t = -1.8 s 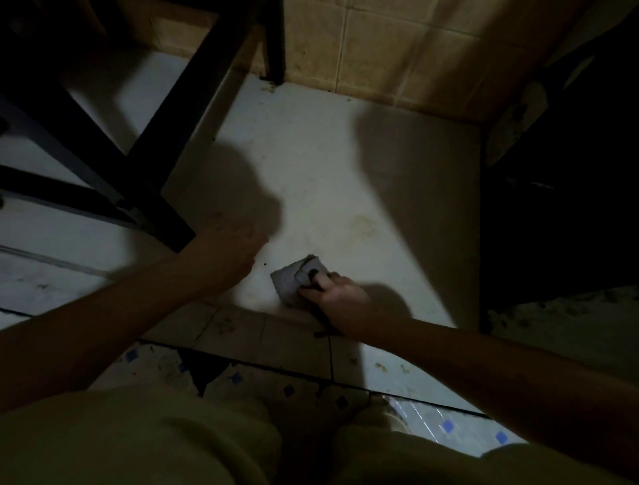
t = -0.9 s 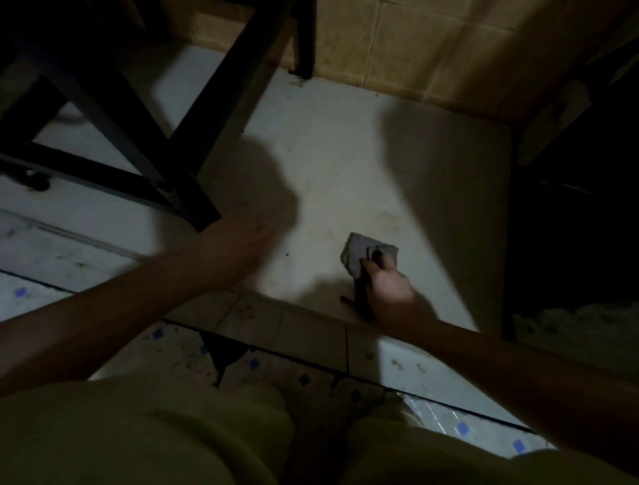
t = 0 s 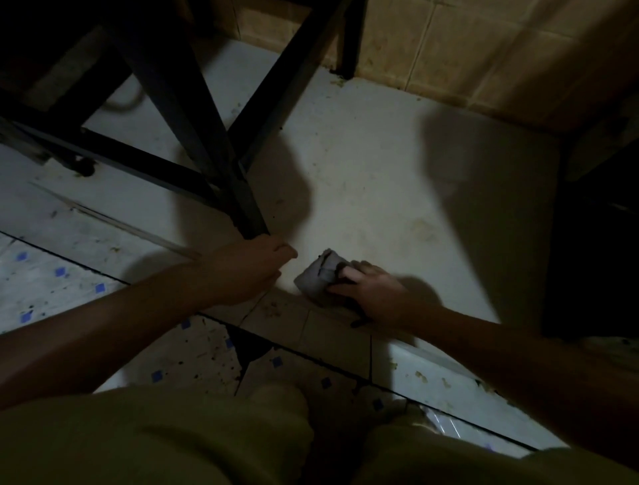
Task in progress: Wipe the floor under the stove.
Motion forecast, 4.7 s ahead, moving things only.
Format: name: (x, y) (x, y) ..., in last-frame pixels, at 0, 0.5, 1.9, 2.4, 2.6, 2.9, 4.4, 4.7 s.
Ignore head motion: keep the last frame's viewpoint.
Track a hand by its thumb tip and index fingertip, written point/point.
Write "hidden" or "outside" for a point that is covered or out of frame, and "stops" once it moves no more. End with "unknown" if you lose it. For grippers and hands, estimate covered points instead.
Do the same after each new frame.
gray cleaning cloth: (321, 277) (351, 223) (510, 292) (436, 315) (457, 312) (512, 297) (510, 200) (485, 227)
left hand: (283, 266)/(300, 245) (270, 275)/(288, 252) (362, 246)/(370, 228) unknown
right hand: (345, 308)/(325, 287) (356, 254)/(352, 224) (506, 309)/(509, 282) (433, 364)/(437, 328) (461, 340)/(452, 315) (515, 316)/(512, 288) (512, 220)/(509, 200) (484, 245)/(467, 235)

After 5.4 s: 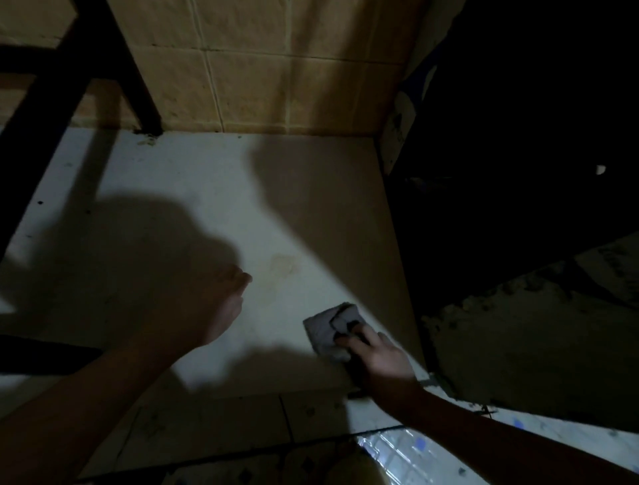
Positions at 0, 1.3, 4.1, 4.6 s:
gray cleaning cloth: (333, 330) (252, 307) hidden hidden
left hand: (230, 302)/(238, 291) (148, 338)/(162, 303) unknown
right hand: (344, 365)/(335, 339) (260, 328)/(249, 308) unknown

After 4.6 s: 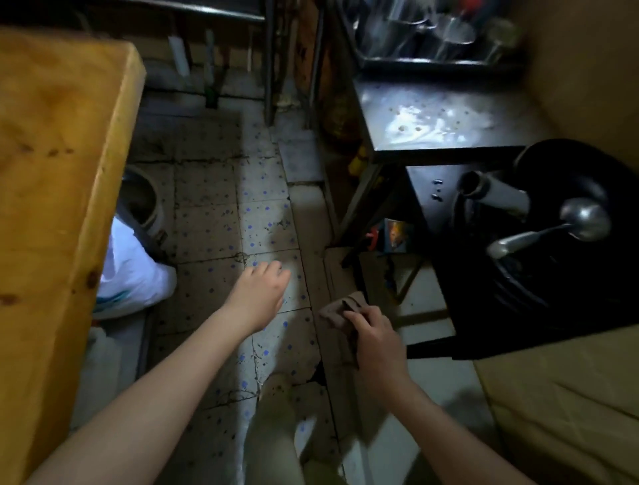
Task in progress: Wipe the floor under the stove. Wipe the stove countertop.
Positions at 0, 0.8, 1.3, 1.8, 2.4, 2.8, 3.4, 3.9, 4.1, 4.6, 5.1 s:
gray cleaning cloth: (343, 311) (491, 331) (498, 308) (491, 311) (480, 301) (496, 308) (467, 266) (445, 228) (446, 209) (442, 172) (448, 169)
black wok with gray handle: (584, 205) (584, 205) (584, 205) (584, 205) (584, 205) (584, 205) (584, 205) (583, 230) (581, 241) (590, 278) (590, 278)
left hand: (283, 290)/(287, 272) (405, 272)/(425, 259) (393, 267)/(413, 257) (399, 265)/(412, 253) (405, 252)/(408, 244) (403, 227)/(406, 219) (376, 148)/(389, 147) (403, 135)/(412, 136) (406, 125)/(416, 127) (412, 94)/(423, 101) (410, 98)/(422, 105)
right hand: (359, 345)/(349, 312) (498, 363)/(503, 335) (487, 326)/(491, 302) (486, 341)/(486, 316) (477, 324)/(475, 300) (495, 331)/(492, 309) (455, 262)/(458, 265) (421, 238)/(443, 243) (437, 216)/(446, 210) (425, 179)/(441, 174) (428, 171)/(446, 170)

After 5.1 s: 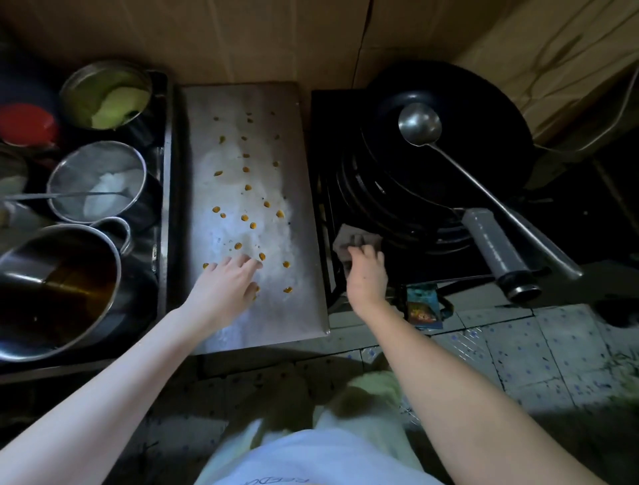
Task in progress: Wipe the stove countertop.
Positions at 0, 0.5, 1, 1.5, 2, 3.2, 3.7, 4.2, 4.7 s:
gray cleaning cloth: (355, 243) (381, 254) (344, 254) (329, 259) (281, 272) (275, 246) (200, 273) (257, 240) (206, 304)
left hand: (257, 279)/(261, 259) (255, 282)/(258, 262) (240, 296)/(243, 276) (225, 318)/(227, 297) (199, 359)/(199, 334) (150, 388)/(146, 364) (156, 379)/(152, 354) (178, 362)/(171, 342) (177, 364)/(165, 344)
right hand: (358, 268)/(353, 244) (394, 282)/(379, 257) (356, 281)/(343, 254) (353, 273)/(335, 252) (294, 283)/(278, 268) (284, 265)/(273, 248) (220, 307)/(198, 276) (266, 268)/(252, 245) (242, 322)/(209, 312)

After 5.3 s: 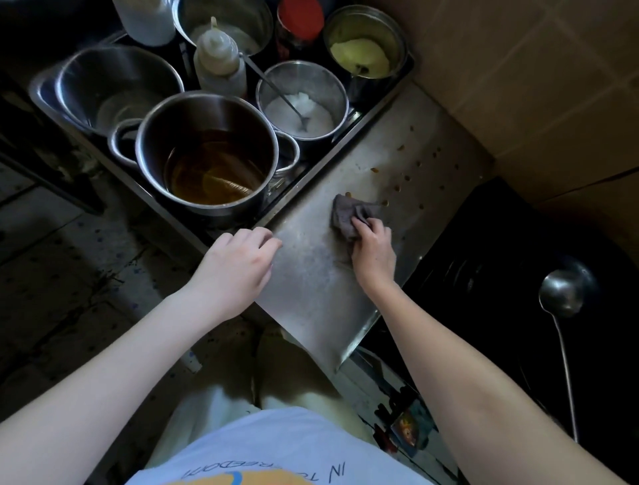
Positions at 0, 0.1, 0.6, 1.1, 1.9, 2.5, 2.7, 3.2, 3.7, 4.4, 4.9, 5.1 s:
gray cleaning cloth: (352, 215) (375, 222) (351, 193) (413, 208) (388, 163) (421, 148) (393, 138) (447, 146) (394, 119) (424, 128) (361, 170) (374, 159)
left hand: (264, 269)/(270, 246) (277, 265)/(285, 242) (306, 246)/(312, 228) (328, 227)/(333, 208) (339, 203)/(340, 187) (345, 189)/(346, 174) (352, 191)/(354, 177) (357, 195)/(360, 181) (341, 213)/(344, 197) (329, 228)/(333, 208) (321, 236)/(328, 213) (320, 233)/(325, 211)
right hand: (361, 237)/(356, 218) (381, 246)/(376, 226) (354, 216)/(347, 194) (417, 231)/(410, 212) (400, 183)/(391, 166) (418, 163)/(418, 147) (403, 157)/(395, 140) (458, 150)/(453, 143) (401, 131)/(391, 119) (434, 142)/(429, 129) (377, 198)/(359, 180) (393, 178)/(376, 163)

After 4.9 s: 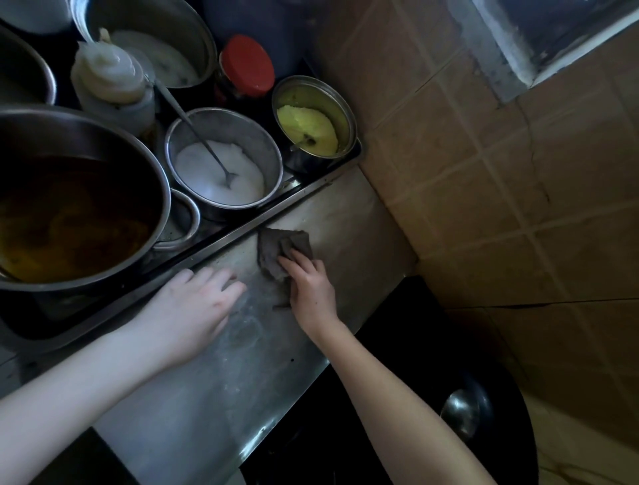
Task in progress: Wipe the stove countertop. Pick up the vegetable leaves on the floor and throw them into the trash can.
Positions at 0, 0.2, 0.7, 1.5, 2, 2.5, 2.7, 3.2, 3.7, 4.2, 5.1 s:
gray cleaning cloth: (283, 251) (301, 241) (345, 204) (299, 236) (203, 310) (251, 272) (218, 287) (185, 350) (186, 379) (196, 369) (196, 369)
left hand: (210, 327)/(227, 299) (210, 323)/(224, 296) (204, 321)/(217, 294) (131, 365)/(151, 329) (22, 421)/(56, 374) outside outside outside (19, 481)/(64, 442) outside outside
right hand: (296, 281)/(281, 257) (319, 262)/(304, 241) (347, 220)/(341, 202) (301, 264)/(293, 240) (196, 388)/(186, 341) (243, 313)/(239, 289) (190, 345)/(190, 307) (156, 446)/(156, 395) outside/(178, 457) outside outside

